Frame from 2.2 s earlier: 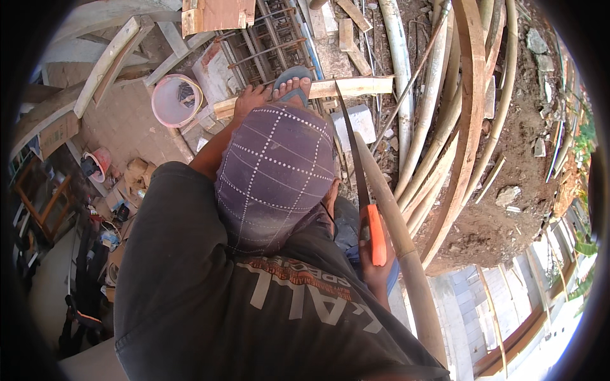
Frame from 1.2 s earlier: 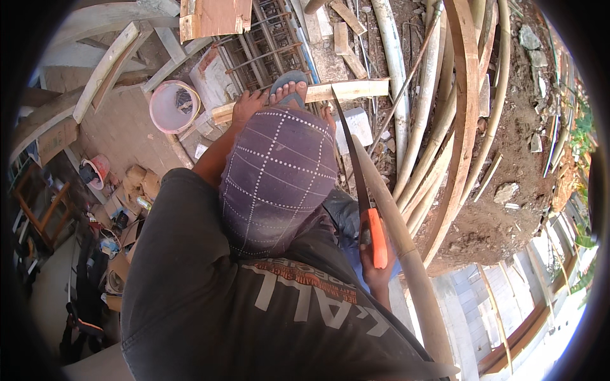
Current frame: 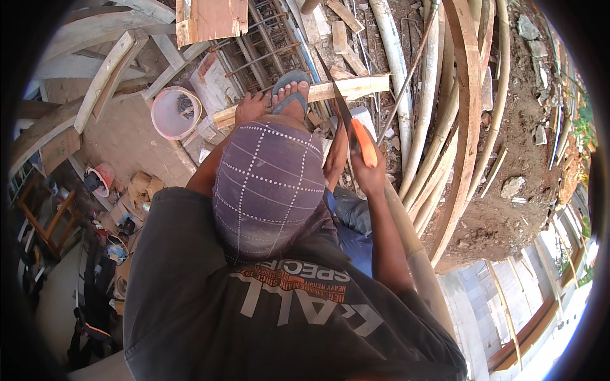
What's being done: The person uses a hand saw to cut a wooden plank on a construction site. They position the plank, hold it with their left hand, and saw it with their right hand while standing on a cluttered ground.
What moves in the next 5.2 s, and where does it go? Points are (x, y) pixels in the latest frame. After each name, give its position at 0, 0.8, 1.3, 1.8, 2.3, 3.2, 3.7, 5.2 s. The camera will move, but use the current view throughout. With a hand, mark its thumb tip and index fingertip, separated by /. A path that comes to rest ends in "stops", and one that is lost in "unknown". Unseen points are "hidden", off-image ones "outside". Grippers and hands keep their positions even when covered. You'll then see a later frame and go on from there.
hand saw with orange handle: (348, 116) (349, 138) (343, 113) (338, 102) (336, 93) (364, 142) (356, 152) (344, 152)
pale wooden plank: (314, 92) (313, 92) (309, 92) (308, 91) (308, 89) (262, 97) (272, 62) (322, 87)
left hand: (268, 111)/(268, 92) (265, 112)/(266, 91) (265, 113)/(265, 93) (260, 110)/(264, 90) (256, 110)/(260, 94) (239, 115)/(235, 97) (249, 69)/(250, 70) (265, 102)/(272, 85)
right hand: (357, 156)/(364, 133) (352, 182)/(363, 153) (347, 157)/(357, 131) (344, 143)/(352, 119) (338, 131)/(346, 110) (362, 177)/(373, 158) (353, 186)/(367, 167) (339, 194)/(355, 175)

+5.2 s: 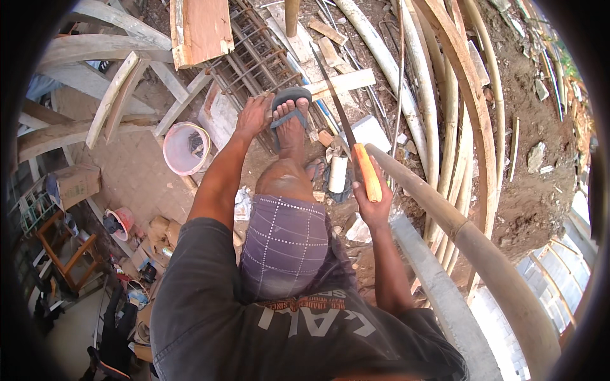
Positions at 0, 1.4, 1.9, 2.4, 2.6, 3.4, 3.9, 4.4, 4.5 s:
hand saw with orange handle: (349, 133) (340, 121) (337, 120) (347, 169) (348, 178) (328, 79) (362, 145) (367, 159) (362, 136)
right hand: (355, 182)/(368, 156) (347, 165)/(358, 137) (346, 165)/(356, 137) (369, 223)/(378, 184) (350, 229)/(358, 187) (341, 117)/(346, 91) (379, 199)/(382, 163) (379, 209)/(382, 169) (373, 184)/(377, 144)

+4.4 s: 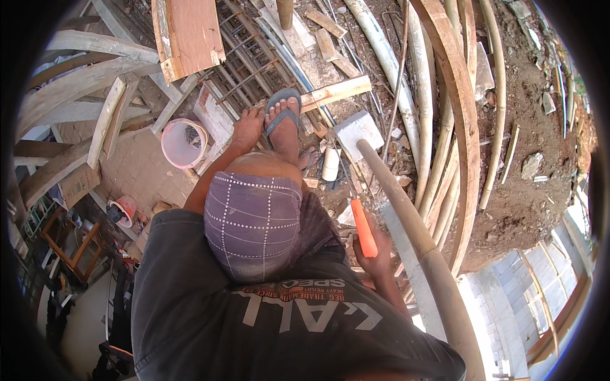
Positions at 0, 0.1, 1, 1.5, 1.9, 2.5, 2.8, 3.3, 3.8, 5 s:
hand saw with orange handle: (351, 189) (348, 169) (343, 177) (336, 154) (307, 84) (323, 121) (326, 124) (332, 142) (340, 158) (316, 94)
right hand: (357, 233)/(363, 202) (354, 213)/(361, 181) (348, 222)/(357, 191) (341, 197)/(351, 165) (313, 117)/(321, 90) (329, 164)/(338, 133) (331, 162)/(340, 131) (340, 182)/(347, 153) (346, 201)/(356, 167) (322, 134)/(328, 108)

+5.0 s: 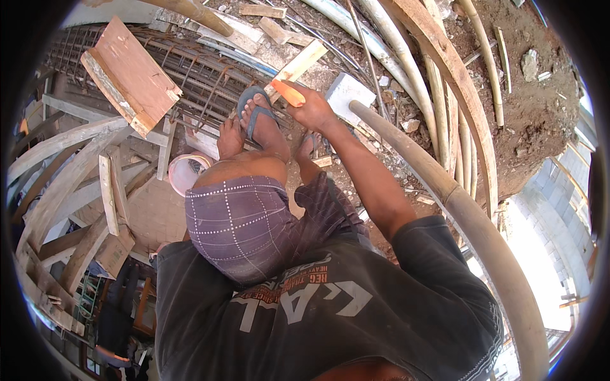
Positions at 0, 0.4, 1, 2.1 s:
hand saw with orange handle: (273, 82) (331, 142) (292, 103) (287, 98)
pale wooden plank: hidden (280, 85) (280, 85) (306, 57)
right hand: (297, 116)/(292, 89) (346, 177)/(341, 141) (310, 136)/(306, 103) (309, 135)/(304, 105)

